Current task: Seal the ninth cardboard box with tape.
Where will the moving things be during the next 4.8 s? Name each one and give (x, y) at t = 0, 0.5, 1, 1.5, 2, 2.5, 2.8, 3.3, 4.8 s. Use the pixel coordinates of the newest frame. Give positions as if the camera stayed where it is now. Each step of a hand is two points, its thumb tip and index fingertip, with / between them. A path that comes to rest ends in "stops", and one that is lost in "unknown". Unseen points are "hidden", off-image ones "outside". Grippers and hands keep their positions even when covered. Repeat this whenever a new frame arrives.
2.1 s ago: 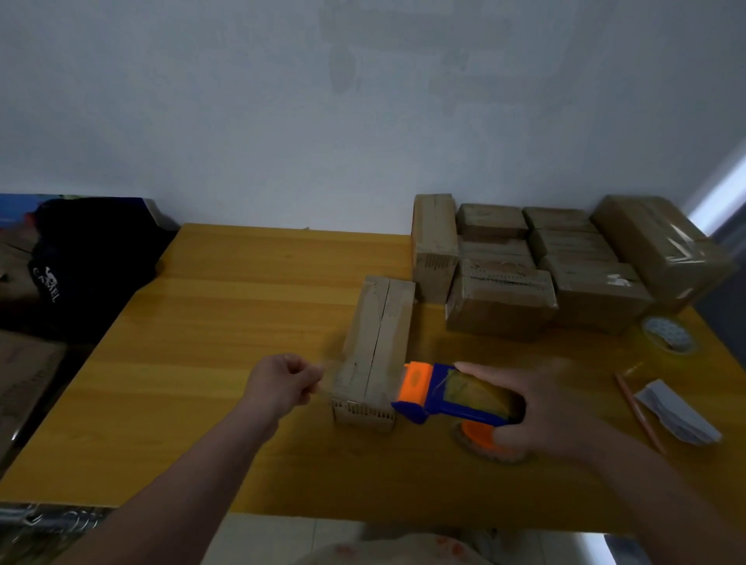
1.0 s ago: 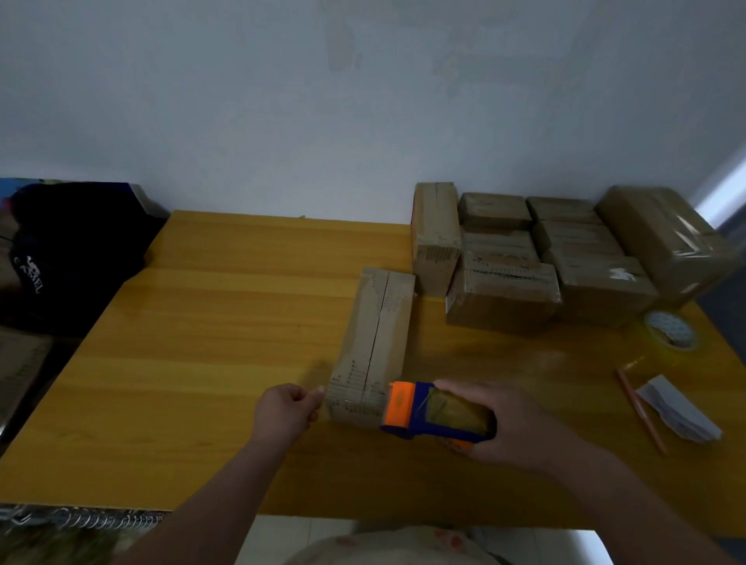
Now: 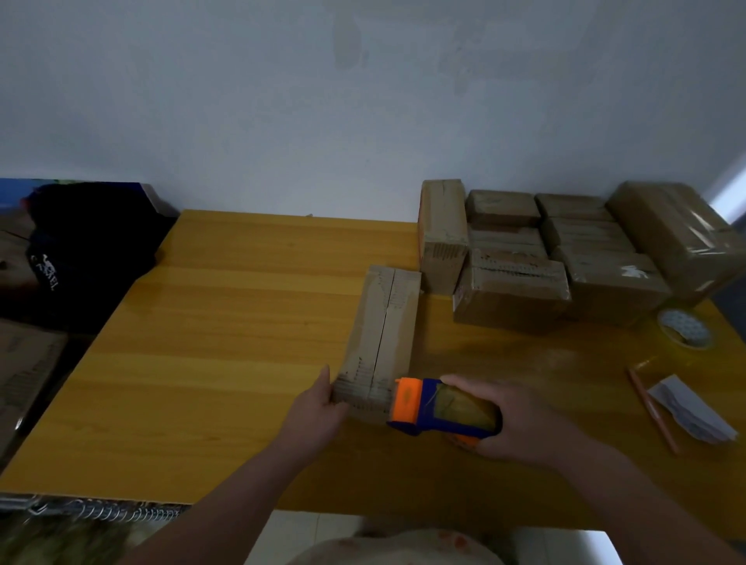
narrow cardboard box: (379, 343) (385, 337) (385, 338) (385, 339) (386, 340) (384, 337) (387, 328) (388, 370) (410, 364)
orange and blue tape dispenser: (445, 410) (449, 411) (466, 417) (464, 419) (472, 443) (507, 363) (501, 378) (535, 387) (535, 387)
left hand: (349, 399)/(329, 356) (367, 429)/(386, 364) (369, 430)/(391, 367) (369, 423)/(390, 363) (366, 415)/(389, 360) (348, 435)/(366, 410) (375, 313)/(384, 310) (406, 280)/(412, 288) (425, 344)/(430, 331)
right hand: (463, 444)/(437, 371) (473, 448)/(442, 371) (486, 449)/(451, 378) (470, 427)/(438, 381) (468, 444)/(444, 401) (518, 387)/(500, 337) (509, 398)/(487, 352) (411, 405)/(414, 285) (442, 379)/(445, 322)

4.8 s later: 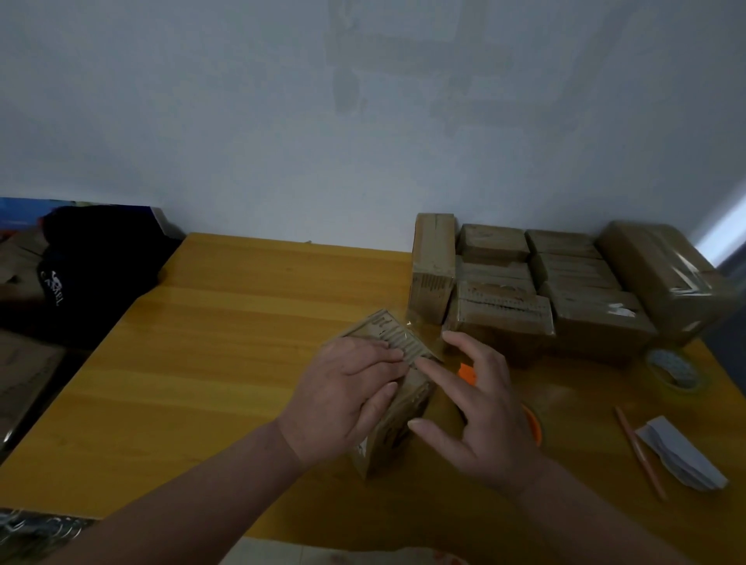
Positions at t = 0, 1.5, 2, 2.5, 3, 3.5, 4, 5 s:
left hand: (394, 375)/(403, 362) (394, 367)/(405, 355) (380, 334)/(381, 298) (381, 347)/(392, 309) (383, 349)/(381, 336) (388, 345)/(390, 336) (383, 370)/(389, 339) (402, 414)/(384, 356)
right hand: (409, 410)/(418, 354) (424, 339)/(419, 315) (400, 370)/(395, 345) (397, 370)/(391, 346) (378, 299)/(393, 296) (405, 300)/(420, 326) (418, 366)/(410, 307) (392, 440)/(377, 319)

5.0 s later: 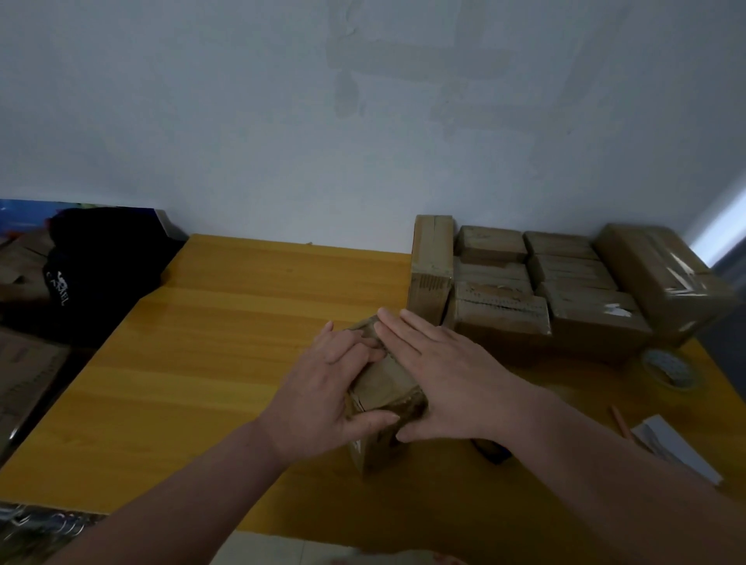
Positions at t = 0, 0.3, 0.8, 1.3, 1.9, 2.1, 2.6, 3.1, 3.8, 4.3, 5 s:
narrow cardboard box: (382, 393) (386, 395) (380, 398) (343, 373) (368, 390) (359, 391) (369, 393) (360, 374) (349, 350) stops
orange and blue tape dispenser: (492, 450) (492, 450) (492, 450) (492, 450) (492, 450) (492, 450) (480, 403) (462, 396) (400, 381) (361, 384) (397, 394)
left hand: (398, 409)/(382, 353) (400, 402)/(379, 354) (384, 415)/(372, 360) (329, 366)/(285, 286) (305, 395)/(303, 347) (296, 373)/(297, 350) (416, 409)/(384, 359) (394, 444)/(390, 372) (347, 343)/(356, 372) (325, 375)/(323, 390) (299, 387)/(295, 403)
right hand: (389, 434)/(375, 317) (409, 462)/(394, 345) (393, 410)/(368, 321) (409, 370)/(402, 340) (439, 375)/(444, 359) (433, 396)/(428, 383) (478, 435)/(494, 420) (491, 392)/(490, 400) (440, 367)/(439, 377) (394, 429)/(393, 363) (421, 436)/(405, 374)

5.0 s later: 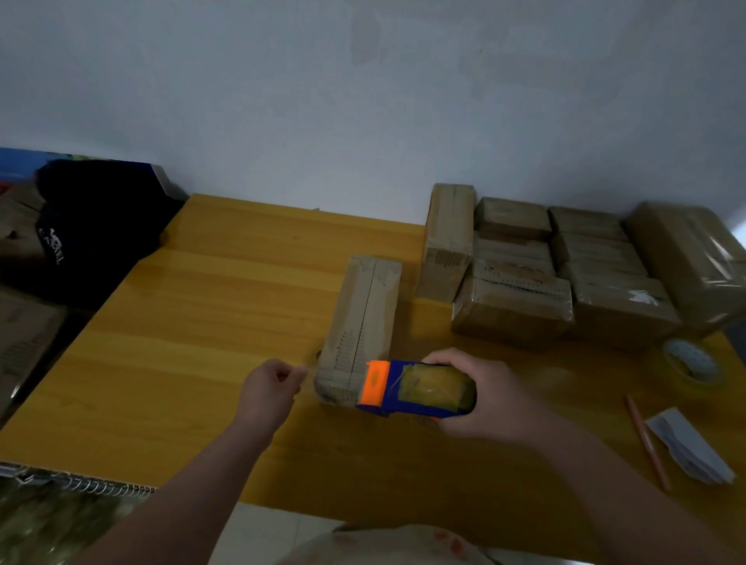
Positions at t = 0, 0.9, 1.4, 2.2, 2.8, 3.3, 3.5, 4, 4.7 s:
orange and blue tape dispenser: (417, 390) (407, 393) (408, 393) (449, 394) (485, 395) (446, 392) (445, 401) (443, 424) (488, 391)
left hand: (304, 364)/(300, 381) (313, 374)/(311, 384) (321, 392)/(309, 357) (339, 419)/(356, 351) (334, 418)/(364, 356) (335, 403)/(369, 355) (338, 399)/(371, 354) (343, 395)/(371, 354) (355, 325)/(354, 326)
right hand: (433, 424)/(418, 359) (431, 433)/(416, 370) (430, 434)/(417, 375) (459, 435)/(440, 371) (492, 437)/(471, 379) (441, 414)/(426, 373) (435, 404)/(427, 373) (431, 405)/(432, 382) (488, 407)/(487, 357)

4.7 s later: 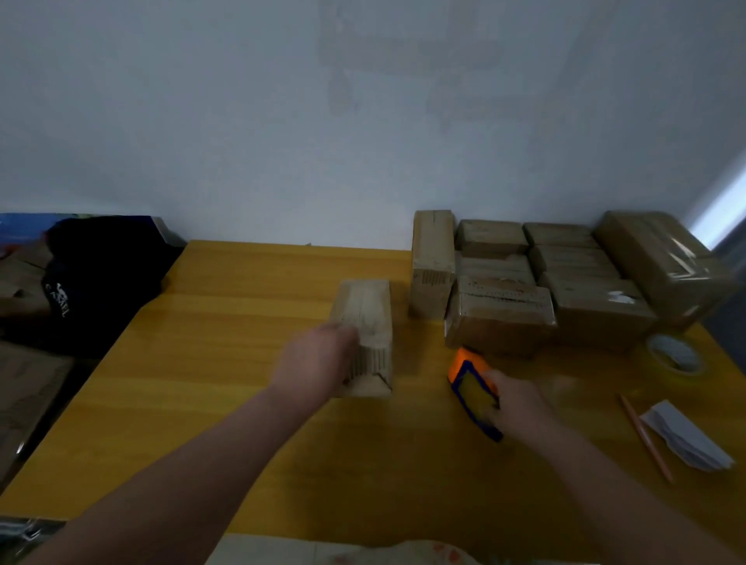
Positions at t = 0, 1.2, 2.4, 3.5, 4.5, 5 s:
narrow cardboard box: (362, 338) (373, 357) (368, 350) (373, 358) (382, 361) (381, 358)
orange and blue tape dispenser: (478, 391) (489, 413) stops
left hand: (350, 343)/(350, 344) (375, 294)/(378, 277) (373, 353)/(372, 319) (372, 317)/(378, 281) (376, 327)/(378, 324) (370, 333)/(379, 307)
right hand: (485, 413)/(480, 366) (374, 377)/(410, 313) (397, 295)/(408, 340) (407, 287)/(402, 298) (381, 276)/(396, 293) (418, 254)/(413, 268)

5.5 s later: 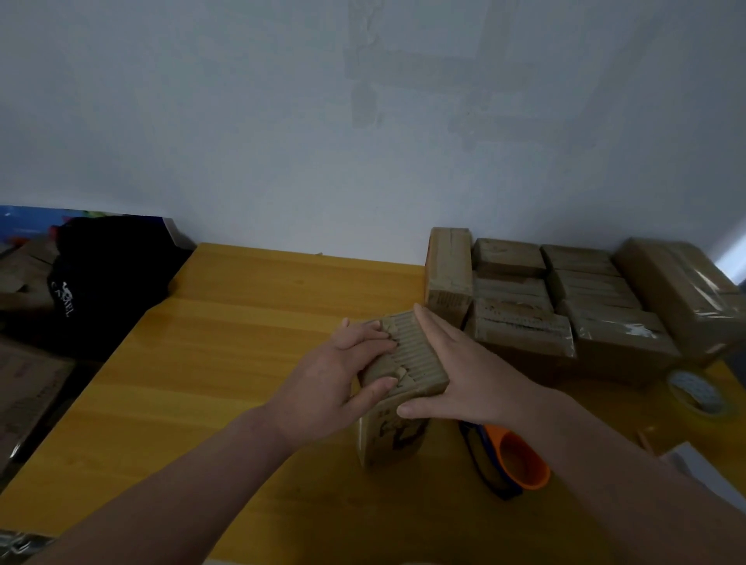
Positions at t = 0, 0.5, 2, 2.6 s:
narrow cardboard box: (399, 384) (391, 387) (358, 271) (408, 283)
left hand: (395, 373)/(392, 340) (397, 386)/(386, 343) (361, 287)/(314, 253) (396, 312)/(385, 289)
right hand: (394, 414)/(414, 300) (392, 412)/(390, 293) (451, 300)/(446, 282) (478, 284)/(461, 270)

